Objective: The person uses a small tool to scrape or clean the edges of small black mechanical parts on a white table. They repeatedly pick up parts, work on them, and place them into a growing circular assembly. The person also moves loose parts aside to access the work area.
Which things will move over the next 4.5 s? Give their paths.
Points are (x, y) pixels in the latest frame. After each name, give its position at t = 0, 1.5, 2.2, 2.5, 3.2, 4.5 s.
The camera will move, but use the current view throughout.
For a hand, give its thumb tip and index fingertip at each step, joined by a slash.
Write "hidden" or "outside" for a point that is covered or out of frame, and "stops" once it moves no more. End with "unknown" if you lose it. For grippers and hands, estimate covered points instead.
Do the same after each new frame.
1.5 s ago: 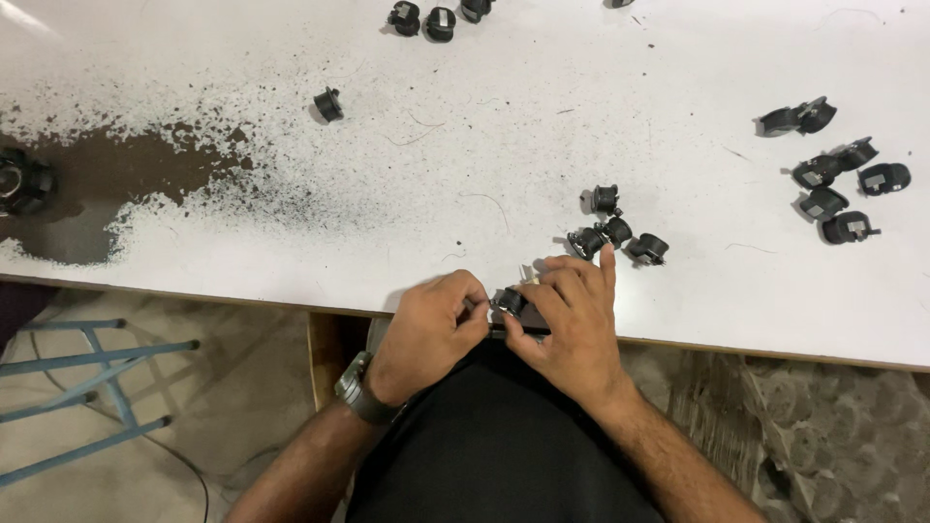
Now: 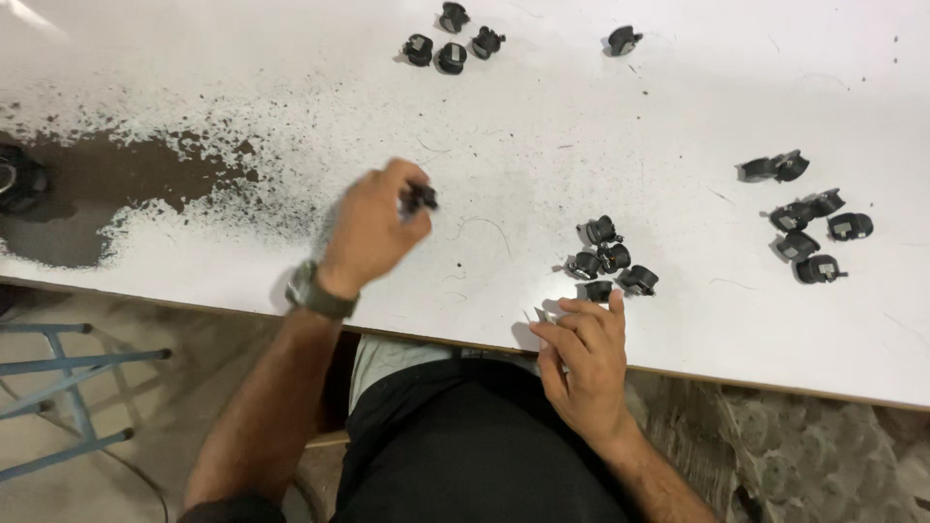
small scraper blade with taped handle: (543, 315) (523, 354) (522, 356) (515, 349) (532, 293) (519, 346)
small black bobbin: (418, 198) (505, 316) (507, 316) (505, 318) (511, 314) (515, 324)
left hand: (427, 212)/(424, 187) (490, 336)/(492, 326) (488, 334)/(488, 328) (489, 334)/(489, 328) (479, 315)/(483, 309) (491, 326)/(482, 326)
right hand: (544, 342)/(534, 326) (514, 351)/(521, 340) (515, 350)/(520, 344) (511, 354)/(514, 350) (506, 333)/(520, 303) (514, 354)/(519, 345)

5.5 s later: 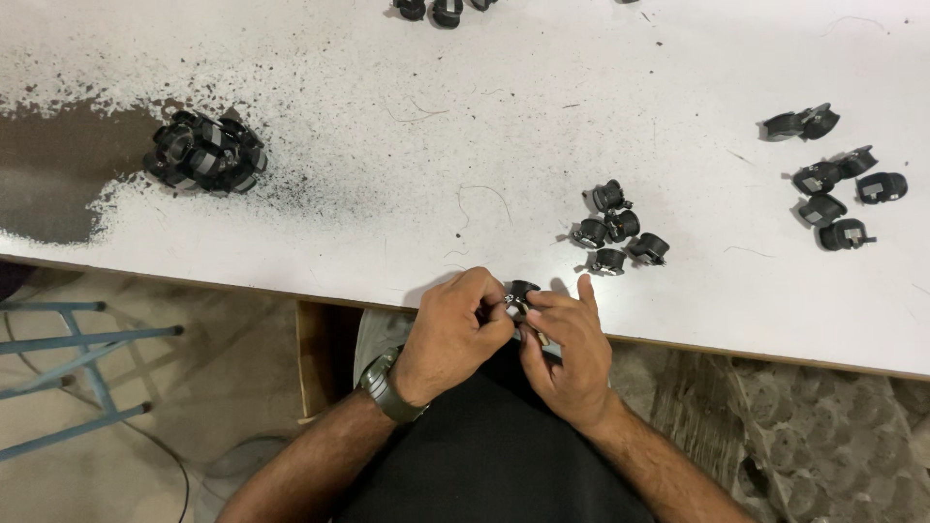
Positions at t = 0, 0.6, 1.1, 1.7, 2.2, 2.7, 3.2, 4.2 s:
small scraper blade with taped handle: (535, 331) (509, 305) (712, 169) (597, 140) (410, 179) (568, 268) (583, 269) (551, 298)
small black bobbin: (520, 298) (530, 281) hidden hidden hidden hidden hidden hidden
small black bobbin: (607, 196) (607, 196) (607, 196) (691, 121) (846, 53) stops
round black stator with metal hub: (195, 148) (195, 148) (195, 148) (199, 147) (236, 148) (386, 168) (387, 187) (513, 283)
round black stator with metal hub: (218, 157) (218, 157) (218, 157) (219, 157) (245, 162) (389, 192) (373, 188) (373, 188)
left hand: (498, 308)/(492, 308) (473, 273)/(475, 269) (315, 303)/(308, 297) (215, 162)/(156, 142) (229, 92)/(211, 84) (421, 200)/(344, 127) (434, 250)/(412, 129) (513, 290)/(513, 265)
right hand: (526, 329)/(531, 316) (515, 311)/(515, 302) (719, 175)/(729, 171) (594, 137)/(605, 131) (396, 180)/(395, 163) (565, 283)/(562, 282) (579, 279)/(581, 278) (544, 306)/(556, 291)

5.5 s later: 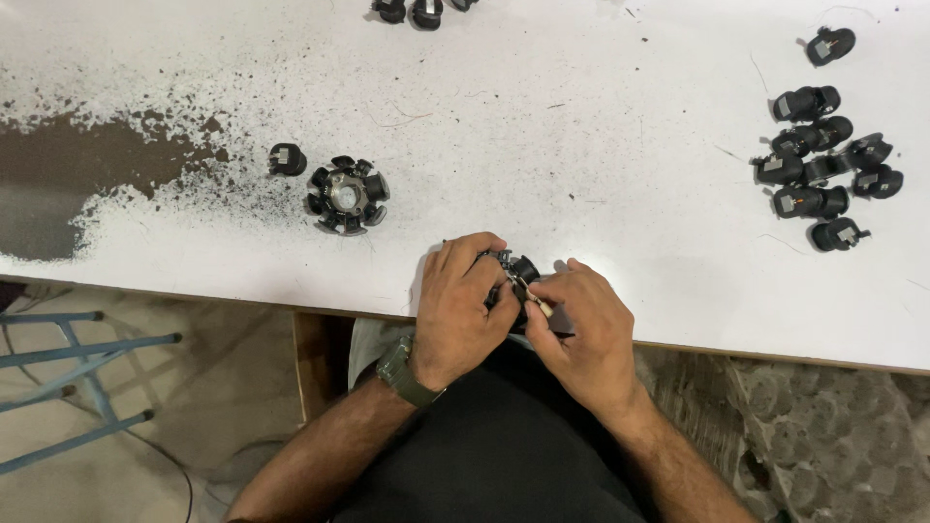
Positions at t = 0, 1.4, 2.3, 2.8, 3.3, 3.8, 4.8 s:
small scraper blade with taped handle: (536, 301) (542, 290) (532, 299) (523, 297) (630, 246) (535, 274) (537, 297)
round black stator with metal hub: (503, 288) (501, 291) (507, 295) (505, 294) (603, 245) (653, 208) (653, 208)
round black stator with metal hub: (346, 196) (346, 196) (346, 196) (346, 196) (347, 197) (488, 285) (492, 294)
left hand: (506, 288)/(500, 284) (488, 270)/(493, 256) (483, 283)/(483, 274) (486, 293)/(488, 278) (395, 222)/(338, 136) (518, 302)/(478, 272) (488, 284)/(483, 267)
right hand: (529, 303)/(536, 290) (531, 289)/(540, 279) (523, 303)/(526, 290) (518, 303)/(523, 292) (617, 244)/(627, 233) (537, 280)/(545, 268) (522, 296)/(535, 280)

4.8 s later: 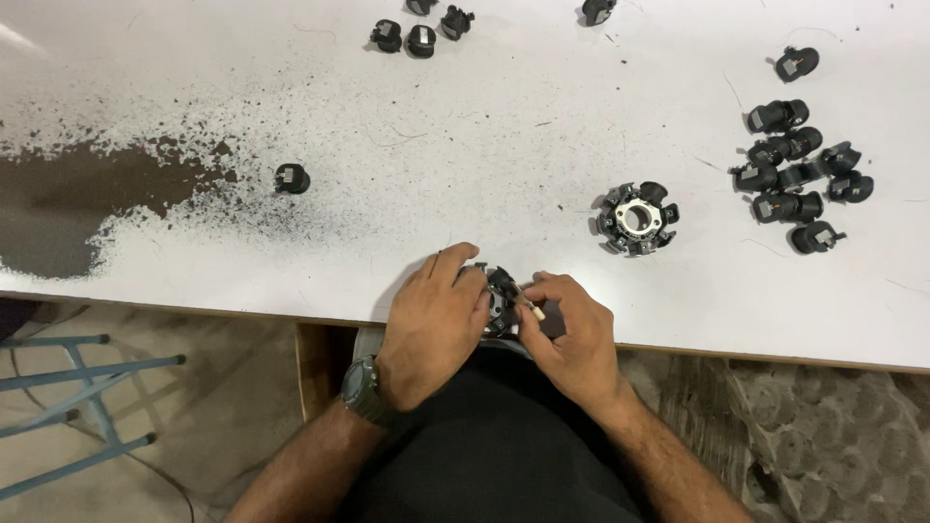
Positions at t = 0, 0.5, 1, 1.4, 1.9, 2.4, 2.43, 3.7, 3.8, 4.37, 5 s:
small scraper blade with taped handle: (532, 307) (512, 315) (515, 309) (518, 312) (519, 314) (520, 314) (521, 315) (522, 322) (522, 322) (524, 321) (533, 318)
left hand: (485, 295)/(480, 279) (476, 304)/(477, 291) (490, 304)/(486, 294) (484, 303)/(478, 299) (486, 301)/(482, 290) (490, 303)/(484, 295) (490, 303)/(483, 295) (488, 309)/(481, 299) (489, 309)/(480, 301) (489, 309)/(484, 307) (496, 307)/(494, 300)
right hand: (518, 307)/(529, 290) (502, 320)/(507, 306) (505, 313)/(510, 299) (508, 314)/(513, 300) (508, 312)/(512, 300) (509, 313)/(514, 301) (509, 313)/(515, 302) (511, 321)/(517, 310) (510, 320)/(516, 309) (513, 321)/(517, 308) (520, 314)/(523, 307)

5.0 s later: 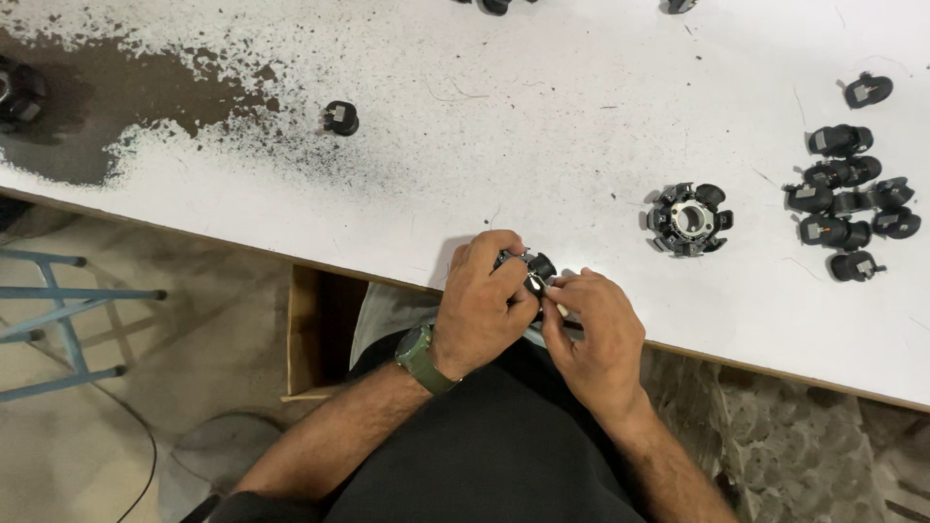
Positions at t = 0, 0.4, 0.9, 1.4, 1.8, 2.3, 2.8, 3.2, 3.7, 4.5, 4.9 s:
small scraper blade with taped handle: (558, 305) (555, 303) (557, 290) (555, 290) (554, 286) (540, 297) (539, 300) (537, 295) (535, 290) (723, 302) (723, 305)
round black stator with metal hub: (690, 219) (690, 219) (690, 219) (690, 219) (690, 219) (690, 219) (690, 219) (690, 219) (690, 219) (692, 230) (717, 182)
round black stator with metal hub: (522, 283) (523, 282) (532, 279) (543, 279) (541, 277) (545, 282) (542, 283) (540, 283) (539, 283) (725, 202) (725, 202)
left hand: (519, 288)/(519, 281) (513, 281)/(508, 274) (501, 259)/(502, 247) (501, 271)/(504, 251) (495, 271)/(500, 259) (505, 268)/(504, 254) (497, 276)/(497, 266) (497, 282)/(500, 267) (498, 282)/(498, 269) (698, 287)/(708, 199) (537, 139)/(520, 68)
right hand: (544, 300)/(551, 292) (546, 297)/(553, 290) (545, 289)/(556, 280) (541, 286)/(554, 276) (538, 282)/(549, 273) (529, 300)/(537, 286) (528, 301)/(537, 287) (528, 297)/(539, 287) (525, 296)/(537, 290) (721, 319)/(751, 324) (724, 321)/(748, 323)

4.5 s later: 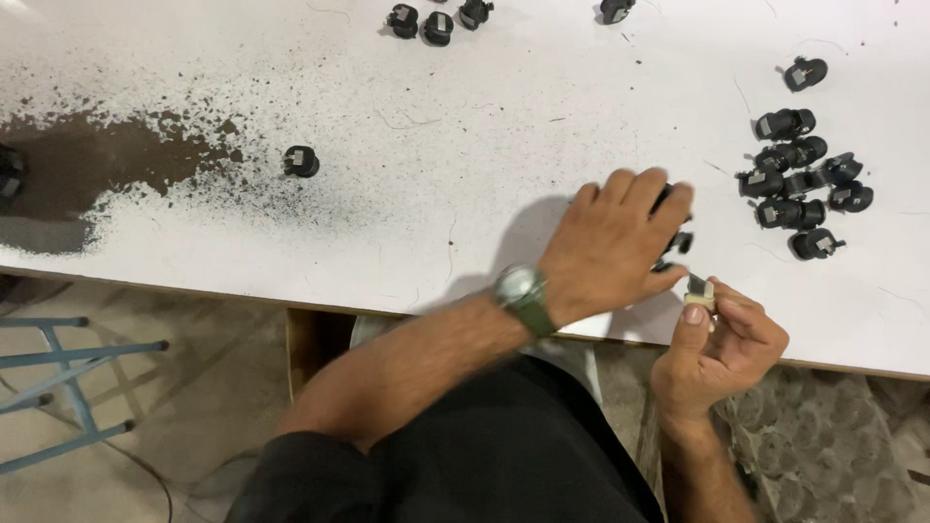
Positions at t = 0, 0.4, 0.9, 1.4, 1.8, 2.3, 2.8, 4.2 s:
small scraper blade with taped handle: (699, 292) (700, 295) (616, 292) (564, 279) (703, 263) (570, 247) (574, 270) (593, 287)
small black bobbin: (301, 161) (301, 161) (394, 234) (490, 285) (681, 273) (750, 242) stops
round black stator with metal hub: (652, 227) (667, 179) stops
round black stator with metal hub: (7, 171) (7, 171) (7, 171) (7, 171) (7, 171) (7, 171) outside (507, 280)
round black stator with metal hub: hidden outside outside outside outside outside outside (385, 219)
left hand: (672, 279)/(670, 194) (498, 155)/(473, 91) (417, 242)/(408, 216) (499, 300)/(486, 276) (486, 324)/(489, 295) (520, 291)/(504, 219) outside (542, 317)/(524, 225)
right hand: (698, 309)/(728, 310) (703, 310)/(727, 309) (620, 311)/(635, 300) (559, 307)/(554, 288) (665, 281)/(692, 263) (574, 284)/(571, 265) (579, 299)/(577, 283) (592, 304)/(612, 287)

